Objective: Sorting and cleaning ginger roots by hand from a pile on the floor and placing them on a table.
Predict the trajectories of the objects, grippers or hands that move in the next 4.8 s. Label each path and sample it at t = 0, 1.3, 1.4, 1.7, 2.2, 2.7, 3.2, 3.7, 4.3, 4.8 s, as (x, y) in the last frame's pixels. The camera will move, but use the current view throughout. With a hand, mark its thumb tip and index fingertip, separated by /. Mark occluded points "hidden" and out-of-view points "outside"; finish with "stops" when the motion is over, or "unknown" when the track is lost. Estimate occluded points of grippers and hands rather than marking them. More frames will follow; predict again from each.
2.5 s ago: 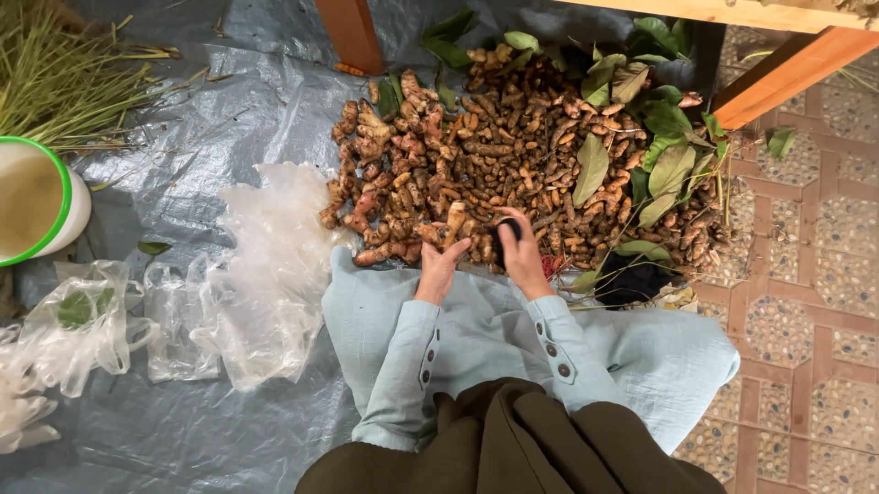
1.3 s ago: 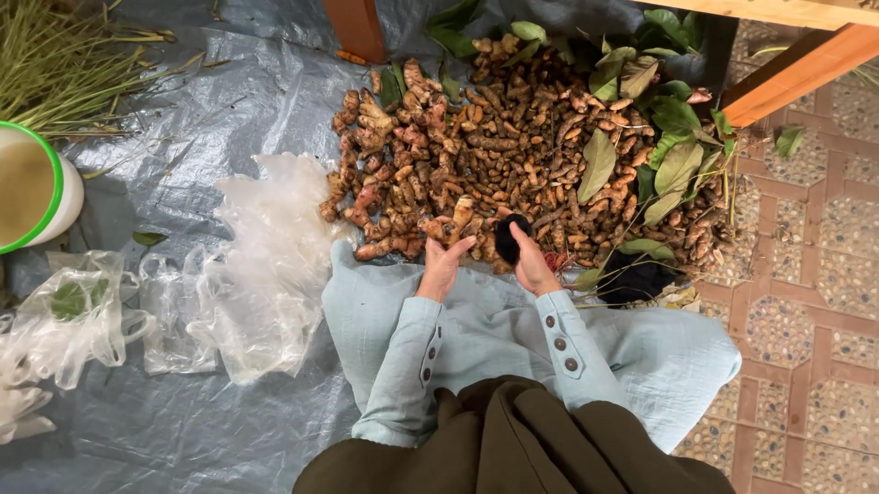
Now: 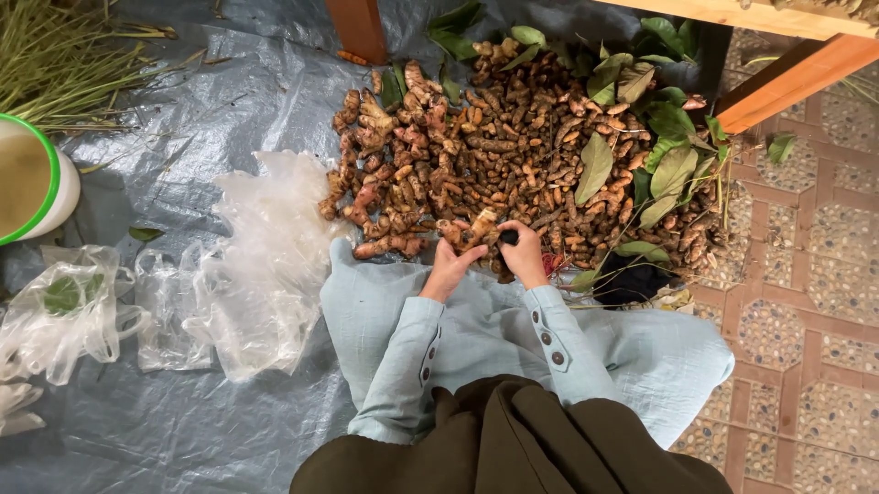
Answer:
black cloth: (508, 242) (533, 200) (541, 139) outside outside outside (567, 63) (539, 231) (530, 247) (491, 247)
large knobby ginger root: (467, 231) (447, 213) (449, 209) (436, 136) outside outside outside hidden hidden hidden
knobby ginger piece: (497, 251) (540, 150) (548, 78) outside outside outside outside hidden hidden hidden
left hand: (489, 251)/(471, 228) (455, 228)/(451, 211) (457, 228)/(438, 219) (454, 159)/(429, 130) outside outside outside (445, 192)/(421, 178) (410, 197)/(358, 186) (383, 180)/(378, 187)
right hand: (499, 244)/(495, 228) (528, 185)/(533, 175) (532, 122)/(546, 106) outside outside outside (550, 16)/outside (530, 196)/(531, 192) (524, 216)/(523, 212) (471, 231)/(475, 220)

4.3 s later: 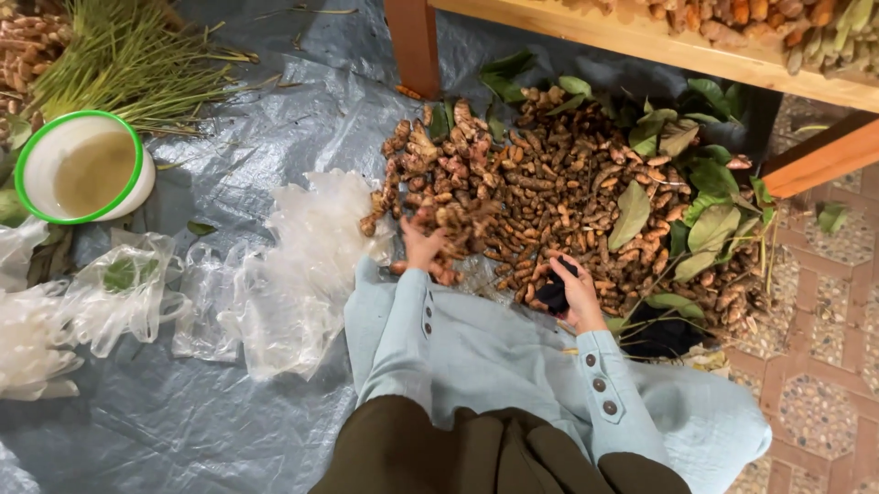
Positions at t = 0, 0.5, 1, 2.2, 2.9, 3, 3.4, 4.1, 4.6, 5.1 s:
black cloth: (556, 287) (518, 283) (445, 284) (534, 284) (555, 306) (560, 306) (563, 310) (592, 322) (563, 319) (556, 323)
left hand: (449, 229)/(403, 214) (426, 211)/(420, 217) (394, 226)/(375, 216) (469, 283)/(433, 261) (476, 280)/(467, 257) (471, 292)/(454, 269) (475, 284)/(470, 263) (477, 271)/(468, 268) (505, 289)/(506, 276) (527, 314)/(522, 297)
right hand: (552, 257)/(553, 253) (501, 266)/(506, 256) (450, 294)/(446, 270) (527, 265)/(533, 253) (555, 302)/(571, 278) (561, 315)/(580, 283) (572, 306)/(579, 293) (596, 306)/(603, 303) (563, 310)/(566, 296) (551, 314)/(560, 312)

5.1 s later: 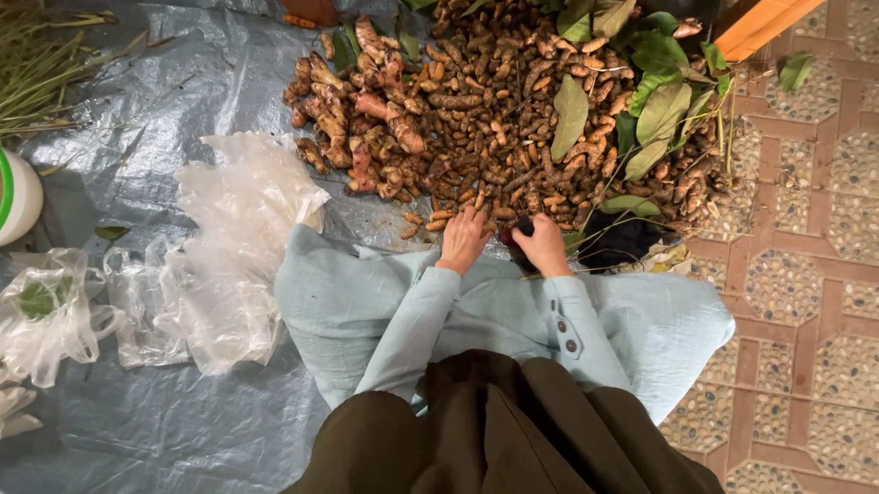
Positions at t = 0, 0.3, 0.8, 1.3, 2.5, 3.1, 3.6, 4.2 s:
black cloth: (521, 237) (533, 229) (544, 235) (553, 241) (544, 239) (544, 243) (549, 248) (515, 224)
left hand: (490, 235)/(482, 218) (492, 236)/(484, 216) (489, 232)/(482, 215) (486, 236)/(480, 218) (486, 236)/(481, 222) (477, 226)/(470, 212) (478, 221)/(469, 202) (501, 216)/(495, 214)
right hand: (513, 231)/(523, 226) (532, 222)/(534, 204) (536, 207)/(529, 200) (545, 234)/(559, 221) (550, 230)/(542, 217) (548, 242)/(542, 223) (542, 250)/(540, 240) (531, 229)/(525, 220)

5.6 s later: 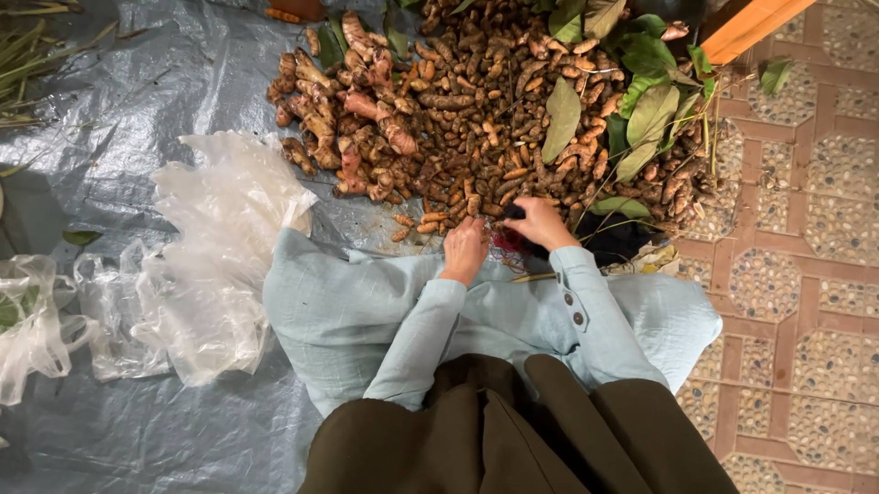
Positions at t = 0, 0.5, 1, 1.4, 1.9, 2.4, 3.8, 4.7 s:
black cloth: (515, 220) (512, 222) (512, 224) (538, 196) (607, 216) (498, 245) (504, 245) (437, 201)
handful of small turmeric roots: hidden (489, 235) (488, 230) (485, 225) (481, 218) (476, 209) hidden (427, 217)
left hand: (486, 240)/(483, 225) (500, 242)/(487, 236) (499, 248)/(493, 240) (508, 249)/(505, 240) (505, 251)/(508, 222) (478, 230)/(476, 218) (432, 238)/(428, 213) (426, 194)/(436, 198)
right hand: (505, 225)/(513, 217) (513, 224)/(512, 206) (507, 227)/(507, 220) (527, 166)/(530, 163) (615, 197)/(631, 180) (495, 231)/(495, 222) (516, 219)/(510, 227) (425, 207)/(436, 201)

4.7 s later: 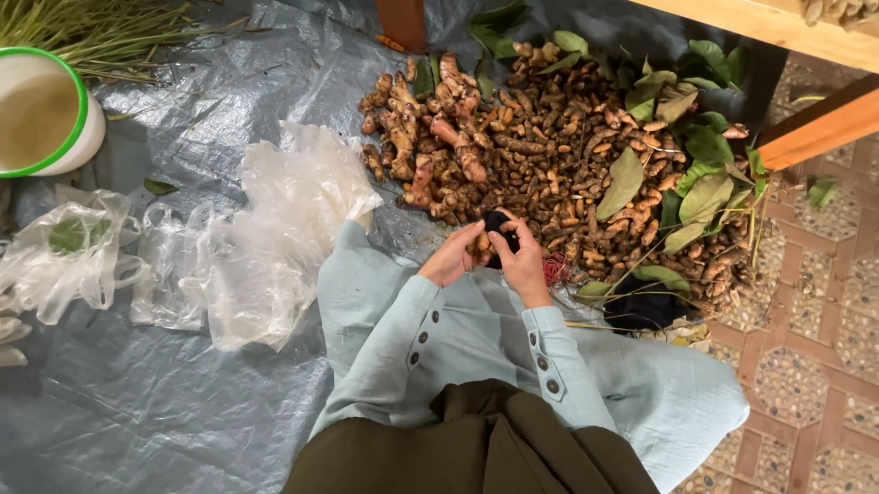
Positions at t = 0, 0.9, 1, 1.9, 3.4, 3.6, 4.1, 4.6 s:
black cloth: (499, 231) (497, 240) (498, 249) (510, 248) (495, 268) (488, 253) (494, 259) (479, 251)
handful of small turmeric roots: (479, 244) (477, 240) (479, 246) (481, 245) (465, 244) (465, 243) (473, 250) (461, 235)
left hand: (484, 223)/(492, 229) (500, 256)/(495, 235) (500, 264)/(496, 245) (499, 263)/(492, 241) (479, 235)/(469, 234) (477, 234)/(469, 236) (485, 239)/(482, 242) (473, 226)/(463, 222)
right hand: (486, 233)/(496, 231) (489, 232)/(498, 231) (488, 237)/(505, 215) (522, 227)/(517, 223) (502, 238)/(500, 235) (484, 249)/(488, 228) (483, 237)/(486, 233) (477, 246)/(488, 255)

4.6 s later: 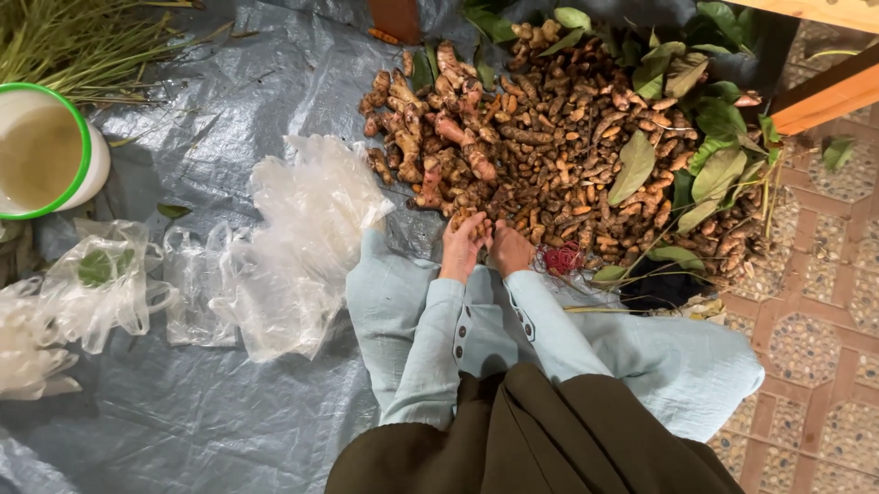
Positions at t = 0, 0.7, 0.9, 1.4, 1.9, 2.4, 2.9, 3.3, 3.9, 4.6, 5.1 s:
black cloth: (490, 236) (509, 239) (517, 252) (528, 265) (574, 254) (609, 238) (651, 203) (746, 70) hidden hidden (677, 245)
handful of small turmeric roots: (471, 224) (475, 221) (478, 224) (520, 233) (554, 227) (582, 201) (627, 140) outside outside outside outside
left hand: (483, 214)/(472, 210) (503, 220)/(486, 213) (502, 220)/(490, 213) (523, 223)/(511, 216) (556, 213)/(544, 211) (578, 204)/(572, 185) (632, 148)/(622, 129) outside outside outside (557, 162)/(568, 131)
right hand: (488, 231)/(499, 239) (500, 239)/(504, 225) (502, 234)/(506, 224) (549, 220)/(536, 225) (576, 224)/(576, 216) (594, 222)/(603, 211) (623, 172)/(652, 132) outside outside outside (704, 200)/(705, 171)

